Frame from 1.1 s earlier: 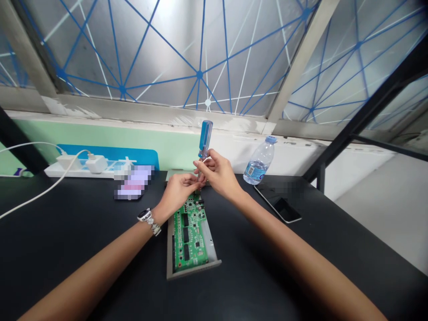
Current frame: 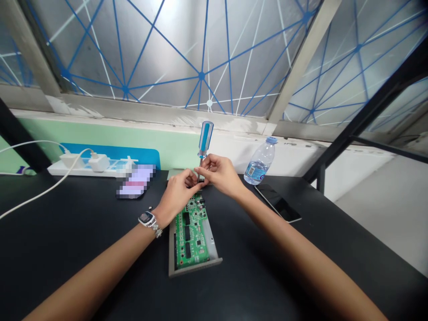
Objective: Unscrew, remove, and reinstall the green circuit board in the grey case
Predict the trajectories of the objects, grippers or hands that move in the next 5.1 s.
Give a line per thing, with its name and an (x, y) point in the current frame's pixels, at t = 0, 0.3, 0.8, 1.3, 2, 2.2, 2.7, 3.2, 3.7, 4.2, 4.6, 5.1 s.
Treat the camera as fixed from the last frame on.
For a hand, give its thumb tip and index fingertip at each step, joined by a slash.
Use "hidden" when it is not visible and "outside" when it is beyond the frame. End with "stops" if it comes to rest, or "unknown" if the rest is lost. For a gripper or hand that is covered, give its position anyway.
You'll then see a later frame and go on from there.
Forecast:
left hand: (204, 184)/(197, 185) (202, 182)/(201, 183) (202, 182)/(206, 185) (205, 181)/(197, 185) (204, 182)/(207, 186) (203, 182)/(207, 185) (202, 182)/(207, 185) (202, 182)/(207, 185) (202, 182)/(208, 184) (201, 182)/(207, 185) (198, 184)/(202, 187) (198, 184)/(200, 185)
right hand: (197, 169)/(204, 170) (196, 170)/(201, 167) (199, 170)/(193, 167) (196, 171)/(202, 171) (197, 168)/(196, 169) (196, 168)/(199, 171) (201, 159)/(200, 158) (203, 160)/(206, 156) (201, 161)/(204, 155) (197, 160)/(209, 157) stops

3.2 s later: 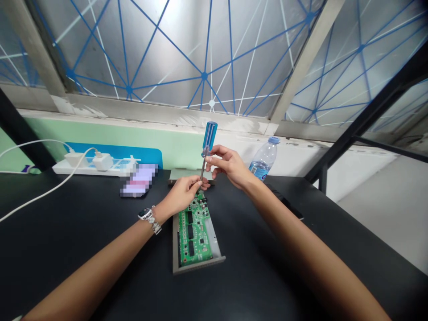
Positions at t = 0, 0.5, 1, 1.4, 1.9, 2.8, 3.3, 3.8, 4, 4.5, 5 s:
blue-handled screwdriver: (205, 158) (205, 158) (205, 159) (206, 159) (205, 158) (217, 148) (229, 141) (222, 150) (217, 153) (206, 156) (197, 159)
grey case with green circuit board: (196, 232) (196, 232) (196, 232) (196, 232) (196, 232) (196, 231) (188, 258) (192, 254) (193, 250) (200, 239) (200, 239)
left hand: (204, 181)/(209, 184) (205, 181)/(211, 184) (204, 181)/(209, 185) (201, 183)/(204, 187) (201, 183)/(202, 185) (169, 231)/(179, 220) (219, 235)/(202, 242) (200, 202)/(200, 206) (201, 200)/(202, 205) (193, 193)/(195, 192) (189, 193)/(190, 195)
right hand: (206, 160)/(209, 156) (205, 160)/(207, 155) (201, 159)/(212, 156) (200, 157)/(210, 156) (200, 157)/(211, 155) (212, 147)/(224, 147) (227, 134)/(239, 138) (219, 141)/(230, 145) (214, 147)/(225, 149) (202, 155)/(210, 154) (192, 160)/(200, 159)

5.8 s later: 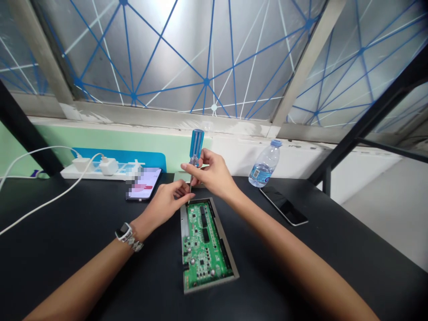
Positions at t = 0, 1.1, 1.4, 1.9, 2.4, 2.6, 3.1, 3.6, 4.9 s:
left hand: (194, 194)/(191, 196) (193, 195)/(195, 198) (195, 193)/(195, 194) (194, 192)/(201, 191) (194, 191)/(198, 196) (192, 192)/(197, 192) (193, 192)/(198, 192) (193, 192)/(198, 192) (182, 200)/(188, 205)
right hand: (184, 166)/(199, 165) (189, 173)/(191, 171) (185, 175)/(191, 174) (185, 177)/(188, 180) (191, 171)/(193, 166) (189, 170)/(195, 165) stops

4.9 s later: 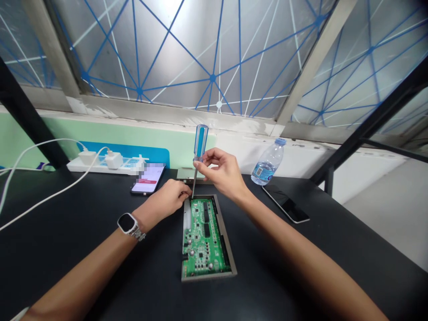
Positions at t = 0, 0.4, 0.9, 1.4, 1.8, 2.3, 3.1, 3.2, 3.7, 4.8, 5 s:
blue-handled screwdriver: (197, 161) (201, 161) (206, 156) (224, 169) (240, 186) (244, 186) (246, 183) (247, 181) (239, 153) (225, 162) (224, 162)
small silver screw: hidden hidden hidden hidden (200, 196) (197, 193) (198, 191) (199, 191) (209, 193) hidden hidden
left hand: (186, 195)/(192, 200) (177, 193)/(179, 193) (161, 204)/(161, 203) (166, 203)/(166, 202) (197, 191)/(195, 197) (197, 191)/(193, 196) (200, 191)/(195, 196) (201, 191)/(197, 195) (212, 197)/(209, 197) (213, 198)/(213, 199) (218, 194)/(216, 191)
right hand: (194, 164)/(201, 162) (198, 164)/(207, 160) (205, 156)/(212, 151) (226, 159)/(230, 153) (242, 181)/(248, 181) (244, 181)/(253, 183) (248, 179)/(257, 179) (250, 176)/(259, 176) (230, 151)/(240, 147) (219, 166)/(228, 164) (217, 169)/(226, 166)

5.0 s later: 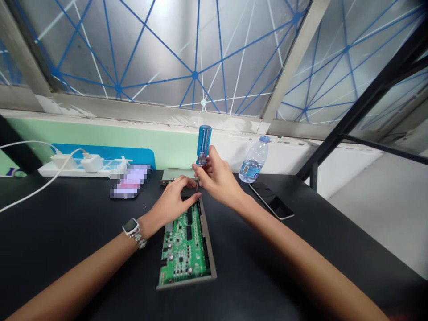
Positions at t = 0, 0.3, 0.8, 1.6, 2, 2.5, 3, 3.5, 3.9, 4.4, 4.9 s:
left hand: (200, 194)/(198, 191) (205, 188)/(203, 189) (202, 186)/(207, 190) (202, 190)/(195, 189) (200, 190)/(202, 190) (200, 191)/(201, 187) (200, 189)/(200, 190) (201, 189)/(204, 189) (201, 189)/(198, 190) (200, 189)/(205, 187) (199, 188)/(204, 189)
right hand: (194, 168)/(204, 164) (194, 168)/(204, 165) (195, 172)/(197, 164) (194, 174)/(206, 169) (194, 174)/(195, 167) (195, 174)/(195, 172) (190, 173)/(199, 171) (194, 176)/(193, 175) (190, 175)/(202, 174) (193, 173)/(202, 174) (200, 166)/(200, 162)

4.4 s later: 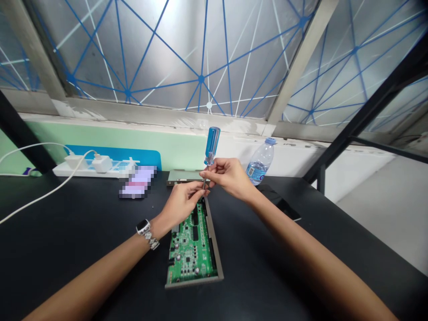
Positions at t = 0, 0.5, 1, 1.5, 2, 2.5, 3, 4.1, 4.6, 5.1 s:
blue-handled screwdriver: (209, 163) (208, 163) (208, 163) (209, 163) (209, 164) (210, 164) (244, 173) (232, 232) stops
grey case with green circuit board: (193, 241) (193, 241) (193, 241) (193, 241) (192, 240) (195, 241) (195, 247) (186, 240) (188, 219) (198, 206)
grey metal case cover: (189, 177) (189, 177) (189, 177) (189, 177) (189, 177) (189, 177) (189, 177) (189, 177) (202, 166) (218, 187)
left hand: (206, 191)/(212, 189) (206, 190)/(210, 191) (206, 190)/(209, 191) (204, 191)/(209, 190) (193, 197)/(195, 200) (191, 197)/(192, 201) (196, 208)/(191, 187) (183, 209)/(180, 211) (181, 195)/(178, 184) (187, 188)/(183, 180)
right hand: (200, 175)/(209, 176) (208, 168)/(207, 164) (208, 168)/(209, 162) (204, 168)/(215, 162) (205, 165)/(217, 162) (205, 166)/(218, 163) (243, 153)/(251, 159) (210, 186)/(210, 181) (208, 176)/(210, 169) (228, 182)/(220, 185)

